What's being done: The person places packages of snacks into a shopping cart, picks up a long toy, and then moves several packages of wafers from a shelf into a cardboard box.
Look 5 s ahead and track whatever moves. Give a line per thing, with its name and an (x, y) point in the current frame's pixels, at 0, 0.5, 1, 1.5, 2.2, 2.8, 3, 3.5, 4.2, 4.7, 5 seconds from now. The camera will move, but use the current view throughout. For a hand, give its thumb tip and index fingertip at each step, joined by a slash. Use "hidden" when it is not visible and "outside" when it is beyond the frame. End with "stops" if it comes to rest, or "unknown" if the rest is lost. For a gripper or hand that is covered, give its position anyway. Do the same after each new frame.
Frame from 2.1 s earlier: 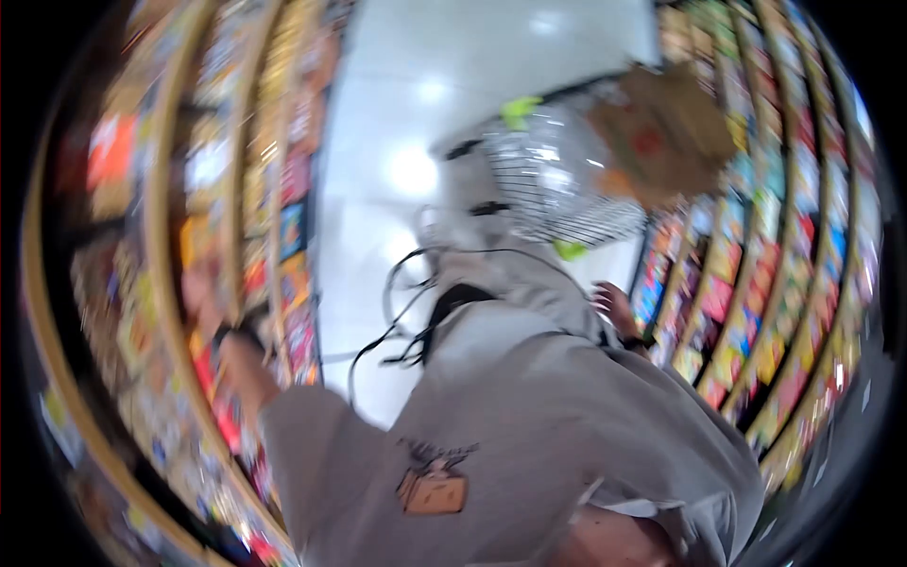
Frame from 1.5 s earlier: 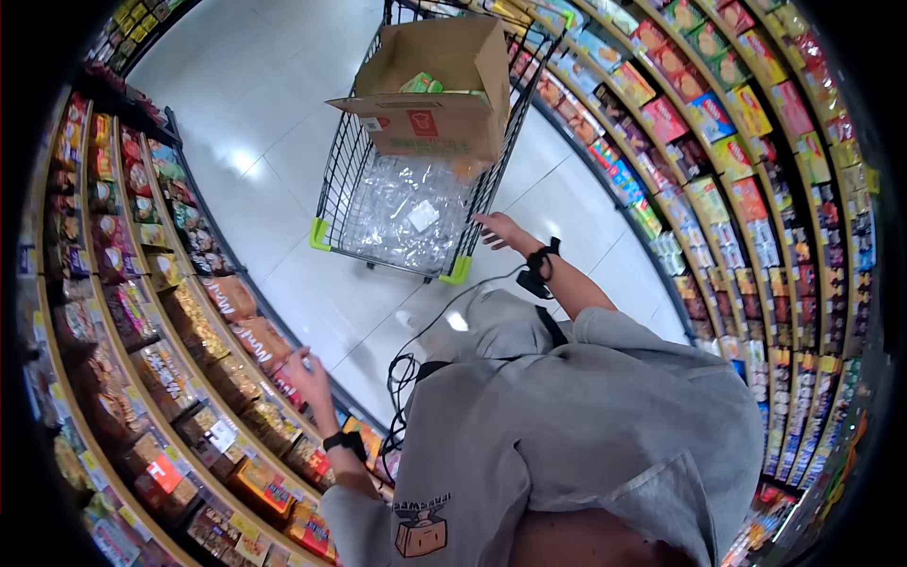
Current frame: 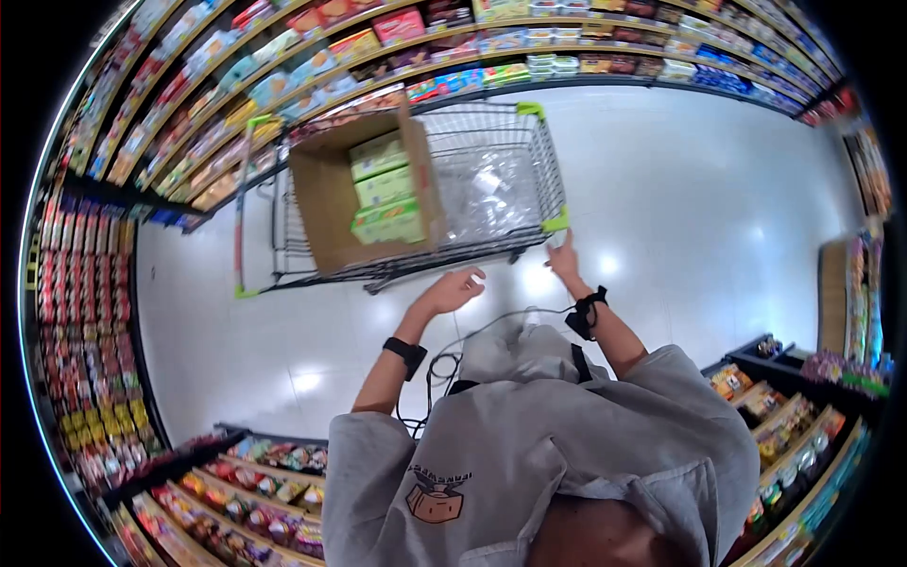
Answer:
black wire shopping cart with green corners: (411, 196) (414, 175) (392, 173) (406, 163) (508, 147) (531, 116) (538, 105) (657, 207) stops
left hand: (483, 285)/(483, 275) (311, 253)/(291, 247) (396, 226)/(388, 218) (415, 245)/(413, 239) (345, 230)/(349, 229) (303, 196)/(314, 220) (309, 156)/(320, 179) (326, 105)/(330, 111) (448, 59)/(448, 62) (489, 70)/(492, 64) (501, 71)/(498, 63)
right hand: (545, 240)/(568, 224) (490, 210)/(491, 208) (433, 225)/(442, 244) (455, 251)/(457, 258) (526, 267)/(541, 264) (543, 143)/(567, 149) (552, 138)/(574, 145) (484, 49)/(487, 43) (521, 53)/(518, 51) (525, 61)/(522, 62) (533, 74)/(529, 75)

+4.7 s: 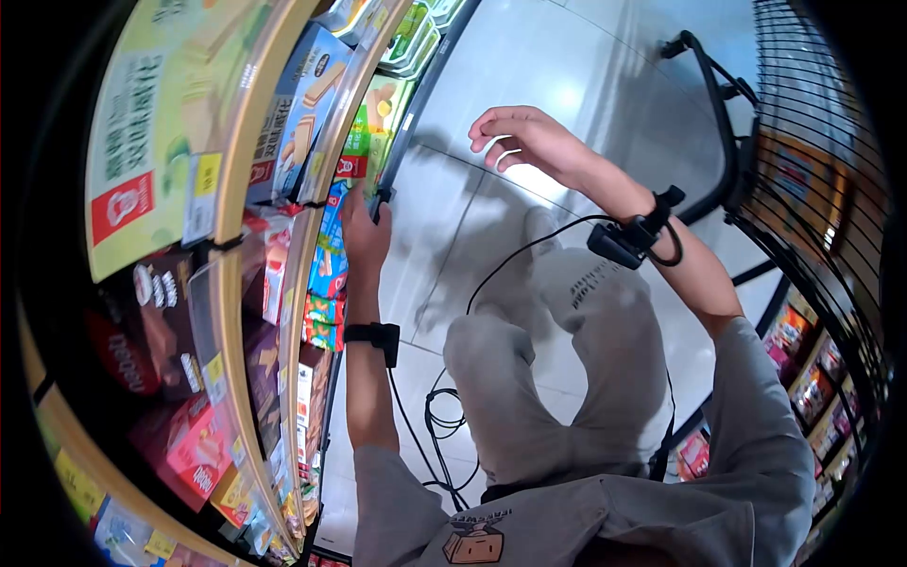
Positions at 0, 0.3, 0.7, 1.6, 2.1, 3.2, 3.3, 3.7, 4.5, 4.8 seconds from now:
green wafer twin pack with yellow tape: (378, 125) (378, 125) (375, 133) (378, 133) (395, 137) (472, 211) (470, 211) (473, 187) (467, 193) (465, 191)
white and green Franzzi cookie tub: hidden hidden hidden hidden hidden (466, 45) (469, 47) (463, 60) (532, 102) (556, 120)
left hand: (383, 200)/(365, 177) (380, 146)/(348, 135) (378, 130)/(363, 139) (370, 133)/(362, 142) (399, 153)/(363, 145) (458, 221)/(448, 192) (457, 219)/(448, 191) (459, 175)/(456, 159) (482, 206)/(491, 173) (477, 203)/(482, 167)
right hand: (485, 124)/(478, 135) (516, 120)/(511, 132) (539, 135)/(533, 142) (532, 141)/(524, 149) (486, 152)/(481, 154) (468, 68)/(475, 47) (470, 70)/(474, 52) (490, 64)/(477, 65) (552, 111)/(539, 109) (572, 131)/(560, 128)

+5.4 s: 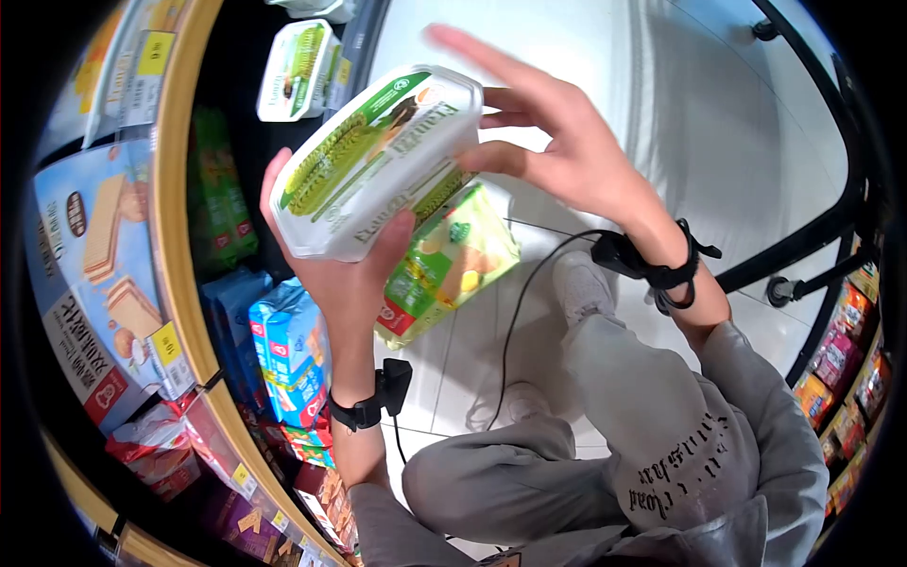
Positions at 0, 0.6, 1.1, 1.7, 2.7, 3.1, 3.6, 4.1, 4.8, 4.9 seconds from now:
green wafer twin pack with yellow tape: (217, 191) (217, 191) (217, 191) (217, 191) (217, 191) (217, 191) (217, 191) (217, 191) (248, 196) (245, 201)
white and green Franzzi cookie tub: (376, 160) (268, 91) (268, 76) (288, 73) stops
white and green Franzzi cookie tub: (425, 161) (425, 161) (425, 161) (415, 143) (244, 70) (240, 60) stops
left hand: (410, 207)/(291, 147) (293, 99)/(230, 118) (302, 79)/(230, 96) (430, 176)/(377, 132) (268, 73)/(206, 80) (260, 70)/(234, 72) (262, 182)/(217, 180) (269, 219)/(213, 215) (258, 203)/(254, 229) (256, 206)/(258, 229)
right hand: (472, 152)/(440, 50) (611, 75)/(567, 71) (609, 59)/(566, 64) (580, 71)/(539, 85) (587, 82)/(551, 107) (581, 88)/(548, 115) (579, 93)/(547, 121) (572, 103)/(539, 128) (573, 118)/(543, 142) (570, 118)/(539, 143)

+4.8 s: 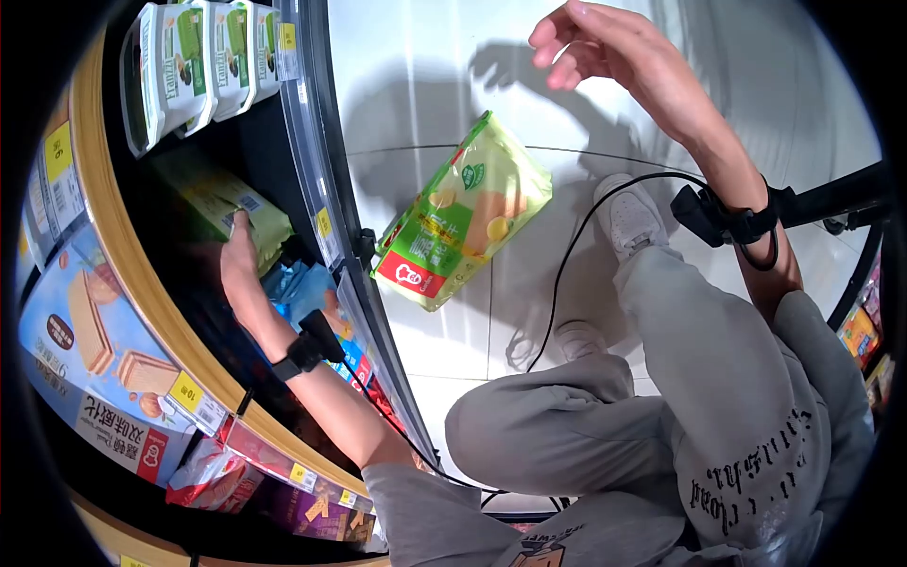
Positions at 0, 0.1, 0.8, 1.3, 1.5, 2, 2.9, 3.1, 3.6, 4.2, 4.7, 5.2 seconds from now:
green wafer twin pack with yellow tape: (227, 206) (226, 211) (289, 270) (402, 317) (432, 261) (439, 225) (464, 268) stops
left hand: (241, 207)/(251, 230) (240, 210)/(255, 229) (284, 328)/(259, 302) (410, 413)/(327, 388) (425, 349)/(429, 331) (463, 298)/(416, 268) (579, 464)/(560, 431) outside/(560, 566) unknown
right hand: (576, 4)/(543, 45) (572, 5)/(538, 47) (564, 46)/(530, 86) (490, 122)/(493, 169) (509, 140)/(503, 156) (522, 216)/(491, 122) (815, 483)/(851, 354) unknown

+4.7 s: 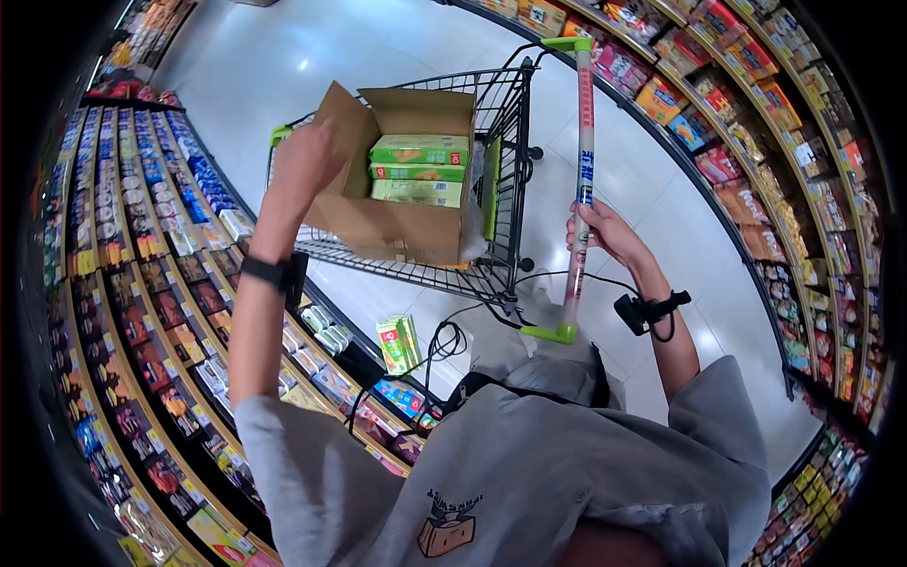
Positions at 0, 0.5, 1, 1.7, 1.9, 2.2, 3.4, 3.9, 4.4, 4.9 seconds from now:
black wire shopping cart with green corners: (432, 191) (456, 219) (448, 221) (457, 222) (460, 216) (456, 199) (433, 153) (356, 293) stops
green lemon wafer twin pack: (418, 153) (437, 170) (423, 166) (424, 172) (421, 162) (391, 138) (325, 439) (383, 411) (354, 376) (364, 362)
left hand: (342, 151)/(334, 130) (419, 190)/(434, 153) (420, 169)/(422, 141) (428, 180)/(440, 151) (419, 172)/(430, 141) (380, 146)/(397, 105) (319, 460)/(315, 438) (379, 417)/(354, 417) (354, 373)/(337, 379) (365, 362)/(354, 361)
right hand: (579, 200)/(571, 208) (601, 215)/(592, 224) (593, 203)/(586, 216) (592, 202)/(585, 209) (592, 197)/(586, 196) (594, 184)/(591, 183) (605, 155)/(611, 156) (562, 240)/(556, 250) (333, 321)/(341, 328) (341, 342)/(356, 347)

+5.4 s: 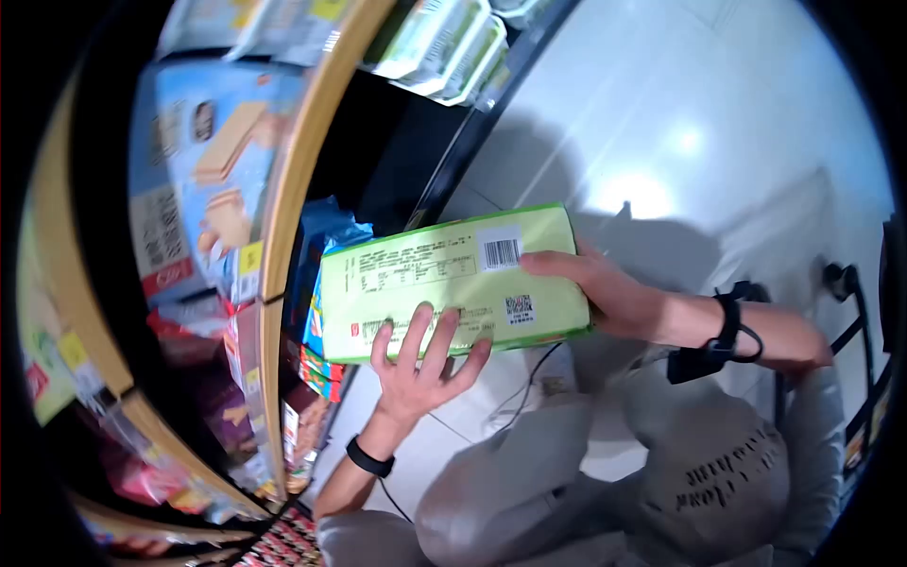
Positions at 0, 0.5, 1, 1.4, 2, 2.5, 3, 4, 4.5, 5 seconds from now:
green lemon wafer twin pack: (453, 283) (482, 231) (489, 326) (506, 331) (499, 319) (494, 324) (484, 359) (492, 287) (497, 218) (486, 186)
left hand: (469, 345)/(482, 336) (430, 289)/(419, 221) (445, 363)/(468, 318) (471, 382)/(464, 316) (427, 339)/(449, 289) (404, 348)/(405, 345) (436, 395)/(404, 365) (333, 350)/(350, 314) (375, 257)/(391, 224) (439, 253)/(368, 224)
right hand: (525, 257)/(511, 236) (516, 228)/(510, 166) (571, 308)/(547, 238) (620, 213)/(550, 233) (579, 261)/(568, 227) (564, 276)/(562, 233) (574, 353)/(550, 242) (577, 265)/(544, 228) (569, 197)/(544, 182) (529, 173)/(510, 137)

